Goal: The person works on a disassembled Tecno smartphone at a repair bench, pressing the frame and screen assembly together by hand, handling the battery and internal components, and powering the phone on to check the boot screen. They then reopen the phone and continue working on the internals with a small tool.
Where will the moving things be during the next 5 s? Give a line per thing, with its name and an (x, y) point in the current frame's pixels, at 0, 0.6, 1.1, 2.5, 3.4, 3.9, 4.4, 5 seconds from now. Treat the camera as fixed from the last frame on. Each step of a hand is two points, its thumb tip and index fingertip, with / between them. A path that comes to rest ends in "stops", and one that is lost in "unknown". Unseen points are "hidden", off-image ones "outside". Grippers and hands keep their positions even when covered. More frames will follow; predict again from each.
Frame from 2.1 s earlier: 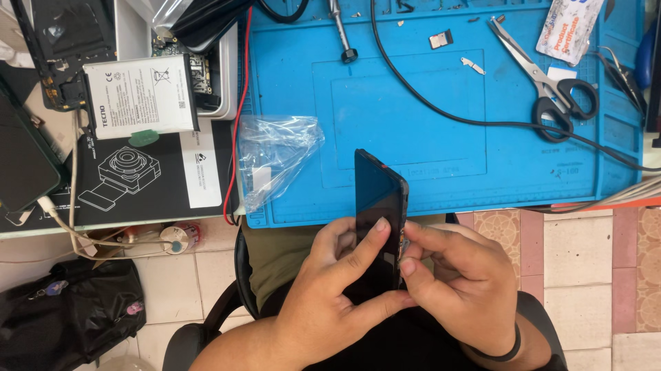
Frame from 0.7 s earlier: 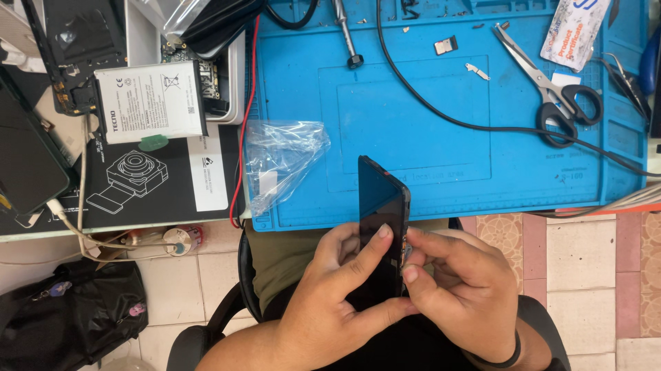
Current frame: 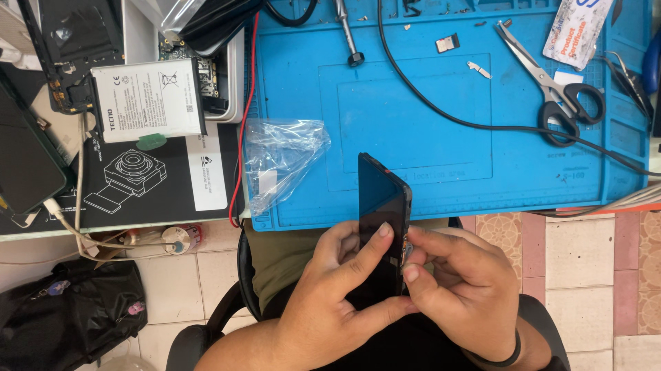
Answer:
Tecno smartphone with open back: (384, 226) (386, 228) (385, 226) (386, 222) (395, 207) (393, 212) (373, 192) (439, 179)
left hand: (410, 312)/(392, 231) (415, 315)/(396, 233) (412, 314)/(392, 231) (406, 311)/(393, 230) (367, 232)/(361, 192) (368, 235)/(363, 211) (355, 206)/(354, 190) (311, 242)/(286, 218)
right hand: (410, 269)/(412, 231) (413, 271)/(416, 232) (411, 268)/(415, 230) (410, 266)/(418, 228) (426, 232)/(439, 190) (414, 228)/(411, 206) (384, 238)/(432, 176) (474, 233)/(420, 168)

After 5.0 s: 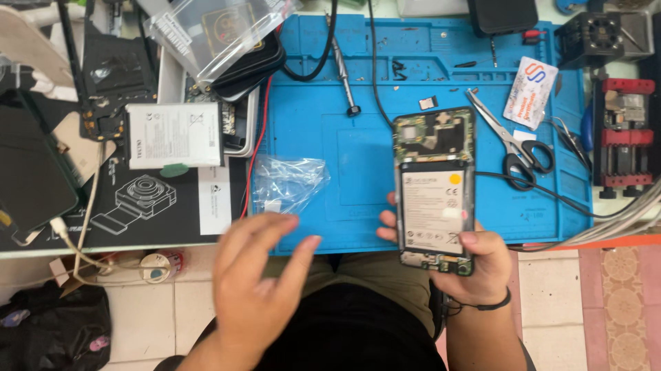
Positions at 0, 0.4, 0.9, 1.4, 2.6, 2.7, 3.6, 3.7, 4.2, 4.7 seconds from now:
Tecno smartphone with open back: (435, 191) (449, 184) (405, 199) (397, 206) stops
clear plastic wrapper: (288, 185) (289, 205) (316, 277) (380, 221) hidden hidden hidden hidden (418, 243) (407, 262)
printed translucent battery pouch: (220, 31) (220, 31) (220, 31) (220, 31) (302, 74) (310, 68) (376, 274) (381, 276) (381, 271) (369, 265)
battery tin base: (246, 60) (246, 60) (246, 60) (246, 60) (268, 39) (274, 31) (364, 228) (370, 236) (367, 247) (359, 241)
left hand: (320, 244)/(298, 219) (278, 234)/(272, 225) (294, 312)/(289, 304) (362, 276)/(360, 269) (244, 35)/(204, 2) (232, 25)/outside (365, 254)/(351, 209) (368, 262)/(354, 213) (362, 261)/(350, 230) (369, 275)/(339, 224)
right hand: (470, 236)/(416, 182) (470, 222)/(432, 171) (427, 211)/(421, 184) (407, 253)/(398, 199) (322, 53)/(323, 60) (324, 51)/(321, 55) (404, 224)/(396, 211) (405, 225)/(399, 216) (395, 238)/(404, 233) (378, 267)/(395, 247)

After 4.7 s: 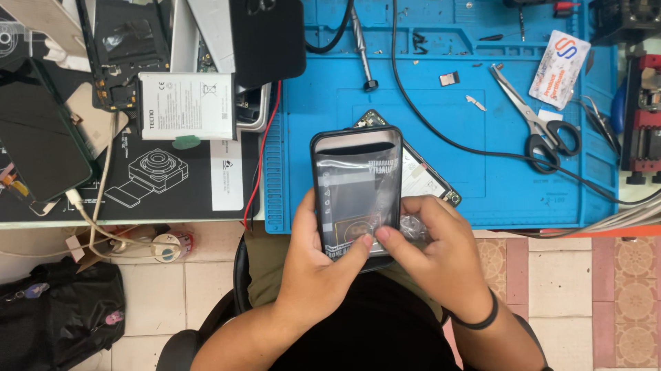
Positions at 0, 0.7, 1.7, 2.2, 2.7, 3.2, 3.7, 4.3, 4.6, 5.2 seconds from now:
clear plastic wrapper: (413, 230) (371, 213) (353, 221) (343, 237) (319, 220) hidden hidden hidden hidden hidden
printed translucent battery pouch: (358, 204) (373, 215) (360, 231) (348, 244) (315, 230) (324, 246) hidden hidden hidden hidden
battery tin base: (357, 198) (372, 212) (358, 222) (345, 236) (310, 225) (310, 227) (324, 218) (303, 223) (301, 227) (289, 233)
black foam insert with OG cutout: (266, 29) (266, 29) (266, 29) (266, 29) (266, 29) (321, 138) (342, 215) (323, 221) (322, 222) (317, 222)
battery tin lid, black with silver inside: (215, 29) (215, 29) (215, 29) (215, 29) (215, 29) (215, 29) (215, 29) (215, 29) (215, 29) outside
left hand: (368, 238)/(337, 182) (347, 223)/(354, 196) (346, 230)/(349, 199) (329, 249)/(335, 207) (303, 231)/(305, 196) (311, 223)/(306, 187) (303, 225)/(316, 191) (301, 219)/(308, 198) (297, 219)/(304, 193) (296, 221)/(300, 187)
right hand: (379, 231)/(399, 209) (386, 232)/(386, 200) (374, 236)/(368, 195) (375, 239)/(362, 212) (328, 53)/(347, 15) (363, 180)/(376, 91) (358, 241)/(334, 202) (332, 261)/(318, 214) (324, 73)/(344, 55) (322, 5)/outside

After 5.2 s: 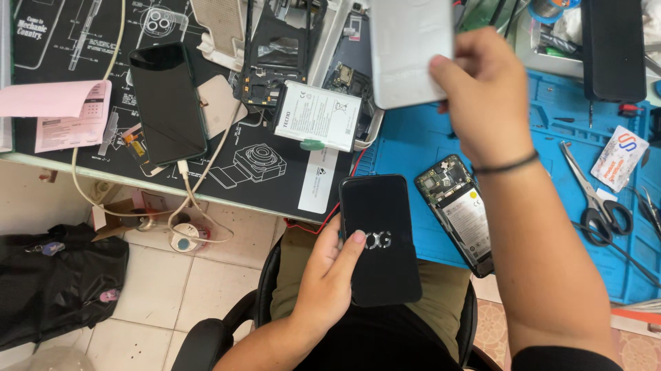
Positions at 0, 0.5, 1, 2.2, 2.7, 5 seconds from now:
battery tin lid, black with silver inside: (412, 43) (411, 219) (407, 229) (387, 278) (387, 310) hidden
left hand: (359, 235)/(363, 206) (373, 232)/(374, 207) (350, 238)/(366, 211) (361, 261)/(368, 250) (355, 287)/(363, 272) unknown
right hand: (435, 61)/(444, 51) (389, 267)/(403, 250) (374, 291)/(396, 249) (413, 307)/(402, 284) (400, 348)/(394, 322) (460, 254)/(475, 197)

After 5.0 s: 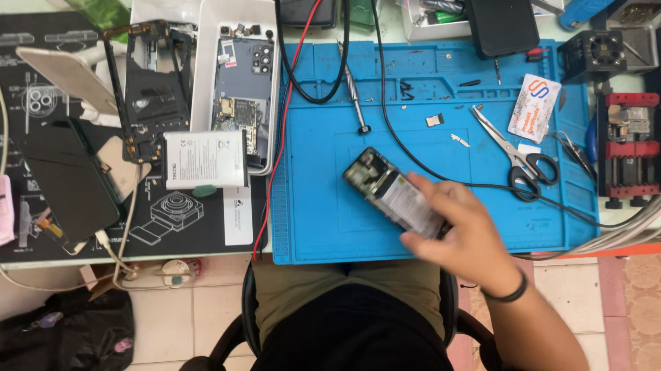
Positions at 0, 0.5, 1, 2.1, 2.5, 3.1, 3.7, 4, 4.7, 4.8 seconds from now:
Tecno smartphone with open back: (398, 198) (437, 192) (376, 223) (401, 251) (394, 246) (402, 247) (394, 263) stops
right hand: (408, 242)/(411, 181) (489, 225)/(436, 180) (399, 316)/(408, 221) (433, 306)/(416, 226) (415, 244)/(401, 207) (388, 262)/(392, 234) (401, 268)/(390, 244) (414, 266)/(396, 251) (414, 263)/(399, 251) (414, 259)/(396, 248)

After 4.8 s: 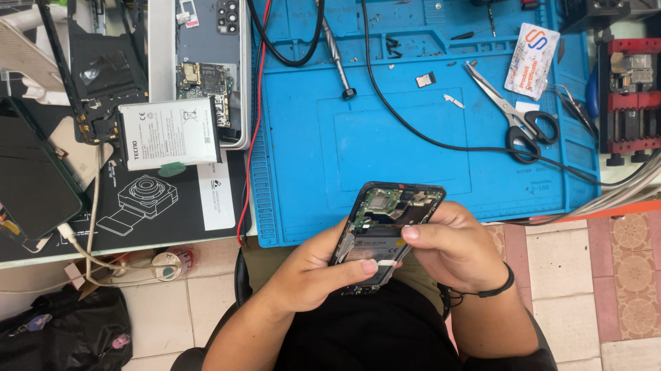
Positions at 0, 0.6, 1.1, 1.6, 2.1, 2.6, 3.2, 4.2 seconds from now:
Tecno smartphone with open back: (385, 237) (390, 235) (393, 235) (386, 235) (347, 152) (354, 155) (356, 156) (361, 160)
left hand: (371, 266)/(387, 222) (380, 263)/(387, 206) (386, 266)/(387, 204) (378, 299)/(389, 204) (387, 207)/(345, 117) (393, 209)/(353, 128) (395, 211)/(354, 131) (395, 222)/(359, 139)
right hand: (411, 232)/(391, 221) (382, 232)/(381, 211) (380, 234)/(379, 212) (389, 233)/(381, 188) (381, 195)/(395, 156) (383, 191)/(393, 164) (384, 194)/(394, 172) (386, 203)/(396, 179)

